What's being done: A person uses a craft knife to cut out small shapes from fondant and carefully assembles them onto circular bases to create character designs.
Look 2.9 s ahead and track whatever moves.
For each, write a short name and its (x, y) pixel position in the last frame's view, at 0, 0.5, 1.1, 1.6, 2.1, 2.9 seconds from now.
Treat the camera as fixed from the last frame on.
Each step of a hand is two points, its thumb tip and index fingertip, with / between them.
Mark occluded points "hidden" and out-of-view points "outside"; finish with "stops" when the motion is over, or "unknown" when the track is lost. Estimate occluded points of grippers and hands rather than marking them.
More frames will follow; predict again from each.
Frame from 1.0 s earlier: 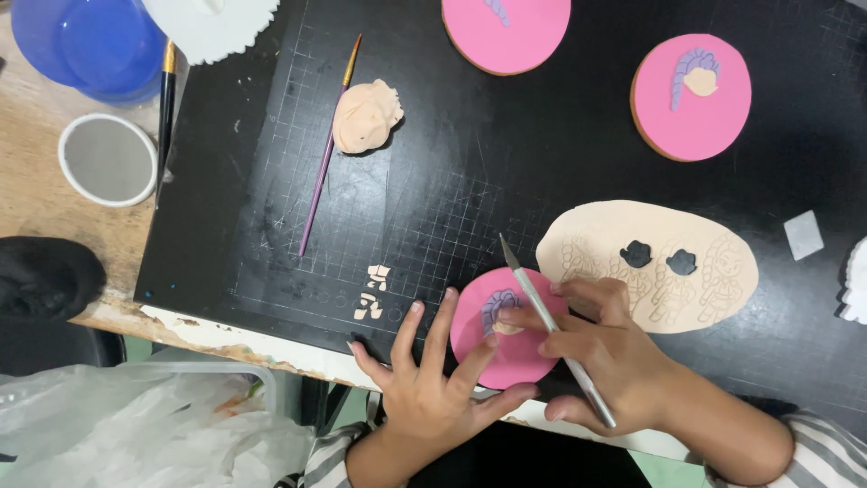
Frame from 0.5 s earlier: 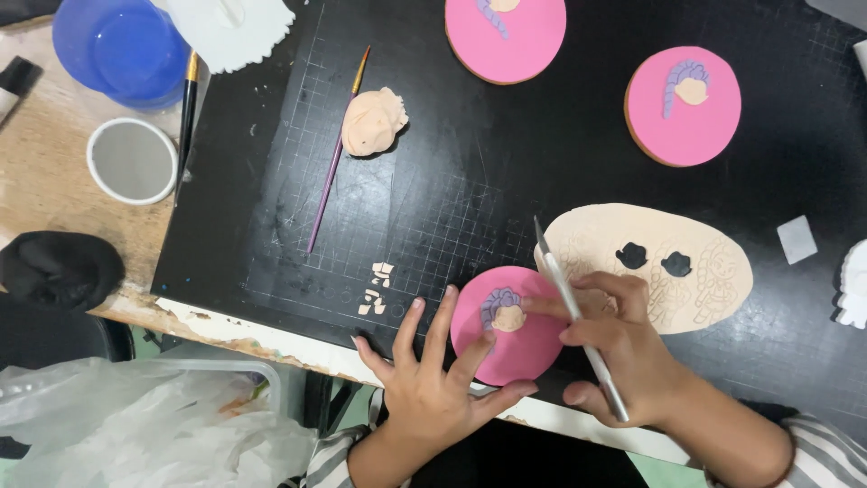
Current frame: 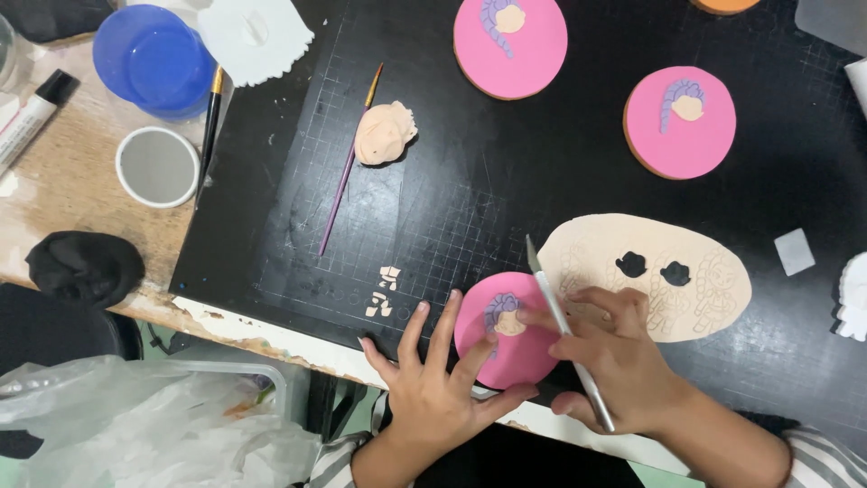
silver craft knife: (568, 335) (577, 332) (630, 356) (583, 335) (567, 313) (579, 381)
left hand: (542, 387)/(492, 329) (540, 384)/(492, 332) (549, 406)/(495, 316) (544, 384)/(492, 325) stops
right hand: (554, 410)/(553, 354) (558, 393)/(560, 346) (636, 383)/(601, 356) (533, 363)/(573, 337) (512, 337)/(557, 321) (546, 402)/(572, 379)

